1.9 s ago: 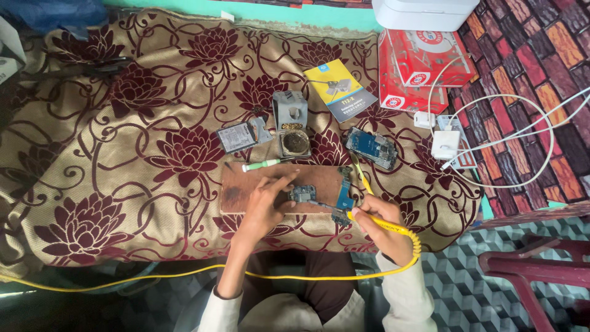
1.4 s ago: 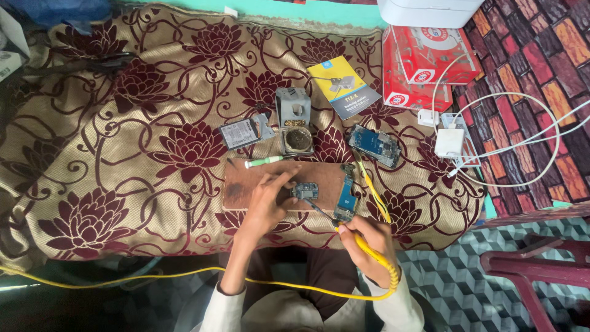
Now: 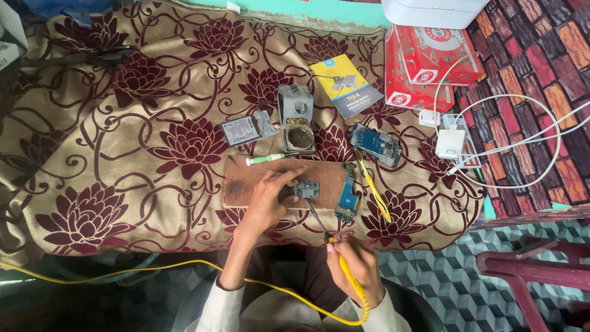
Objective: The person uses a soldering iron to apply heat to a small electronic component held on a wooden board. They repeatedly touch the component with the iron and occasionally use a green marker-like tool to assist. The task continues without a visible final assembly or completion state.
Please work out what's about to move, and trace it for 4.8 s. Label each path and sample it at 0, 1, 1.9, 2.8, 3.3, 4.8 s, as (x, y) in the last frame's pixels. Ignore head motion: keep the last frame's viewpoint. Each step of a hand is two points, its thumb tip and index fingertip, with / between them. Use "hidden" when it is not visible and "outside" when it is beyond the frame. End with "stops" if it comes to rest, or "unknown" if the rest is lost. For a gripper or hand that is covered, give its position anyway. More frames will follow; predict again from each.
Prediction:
yellow soldering iron: (332, 243) (339, 241) (354, 226) stops
left hand: (295, 201)/(303, 169) (295, 201)/(302, 170) (295, 201)/(300, 171) (297, 200)/(296, 177) (295, 197)/(295, 182) (298, 199)/(296, 183)
right hand: (330, 246)/(336, 249) (341, 245)/(345, 249) (356, 225)/(362, 235) (356, 225)/(364, 236) (355, 225)/(362, 234) (353, 226)/(358, 235)

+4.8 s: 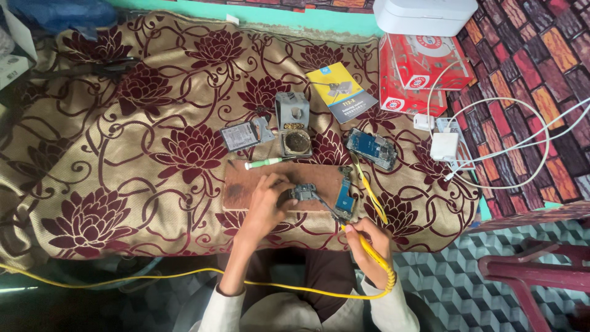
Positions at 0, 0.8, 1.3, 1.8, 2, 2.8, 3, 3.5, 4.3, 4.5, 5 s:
left hand: (295, 203)/(293, 187) (296, 209)/(297, 199) (306, 217)/(308, 179) (304, 214)/(306, 174) (305, 214)/(305, 173) (303, 211)/(304, 173) (303, 210)/(305, 171) (302, 213)/(303, 169) (304, 210)/(301, 171) (305, 210)/(300, 176) (303, 209)/(296, 178)
right hand: (349, 228)/(355, 237) (347, 216)/(351, 224) (353, 228)/(357, 235) (356, 233)/(361, 242) (356, 234)/(361, 241) (337, 233)/(344, 238) (340, 234)/(344, 239) (340, 233)/(345, 238) (345, 228)/(351, 235) stops

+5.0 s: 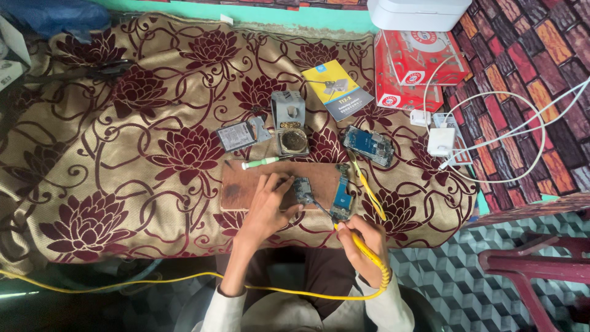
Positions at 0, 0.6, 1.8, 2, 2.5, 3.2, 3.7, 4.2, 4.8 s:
left hand: (301, 208)/(294, 177) (302, 208)/(293, 177) (300, 203)/(297, 186) (301, 205)/(297, 179) (300, 203)/(298, 185) (305, 202)/(298, 183) (302, 201)/(298, 183) (299, 198)/(297, 181) (321, 199)/(300, 181)
right hand: (340, 226)/(349, 234) (341, 226)/(348, 233) (350, 227)/(355, 235) (349, 227)/(354, 234) (352, 231)/(357, 239) (345, 226)/(352, 235) (342, 228)/(348, 232) (347, 227)/(353, 233) (351, 224)/(356, 229)

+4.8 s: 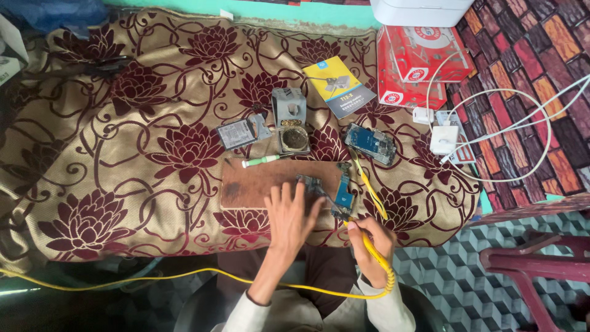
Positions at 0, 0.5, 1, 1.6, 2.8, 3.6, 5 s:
yellow soldering iron: (350, 224) (353, 224) (350, 222) (350, 214) (361, 191) (357, 191) (358, 196)
small grey circuit board: (311, 184) (307, 185) (308, 186) (310, 189) (304, 194) stops
left hand: (321, 199)/(301, 181) (297, 208)/(303, 170) (306, 204)/(298, 186) (294, 206)/(295, 184) (290, 201)/(297, 183) stops
right hand: (352, 224)/(356, 229) (356, 223)/(360, 227) (352, 222)/(357, 227) (352, 214)/(353, 212) (365, 188)/(364, 194) (360, 194)/(354, 190) (361, 193)/(360, 199)

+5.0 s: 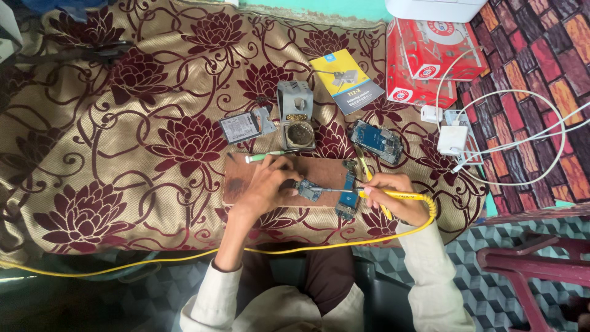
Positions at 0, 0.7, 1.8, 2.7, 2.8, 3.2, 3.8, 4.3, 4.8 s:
yellow soldering iron: (365, 194) (366, 198) (369, 198) (365, 198) (365, 198) (367, 199) (367, 198) (347, 151) (340, 146)
right hand: (368, 191)/(367, 196) (369, 196)/(368, 202) (373, 196)/(373, 202) (369, 196)/(367, 199) (370, 197)/(367, 199) (373, 197)/(369, 199) (371, 196)/(366, 197) (349, 149)/(350, 154) (342, 143)/(341, 148)

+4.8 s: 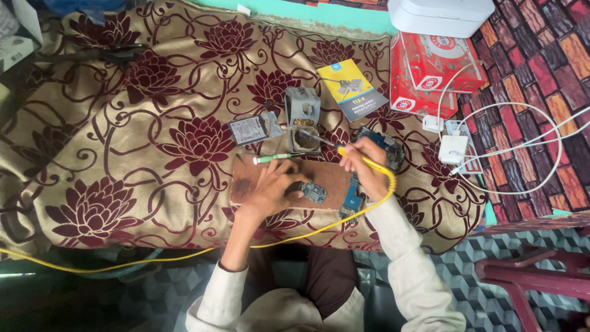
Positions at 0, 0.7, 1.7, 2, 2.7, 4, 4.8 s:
yellow soldering iron: (346, 152) (371, 206) (370, 199) stops
right hand: (348, 149)/(347, 154) (376, 203)/(374, 208) (372, 197)/(374, 203) stops

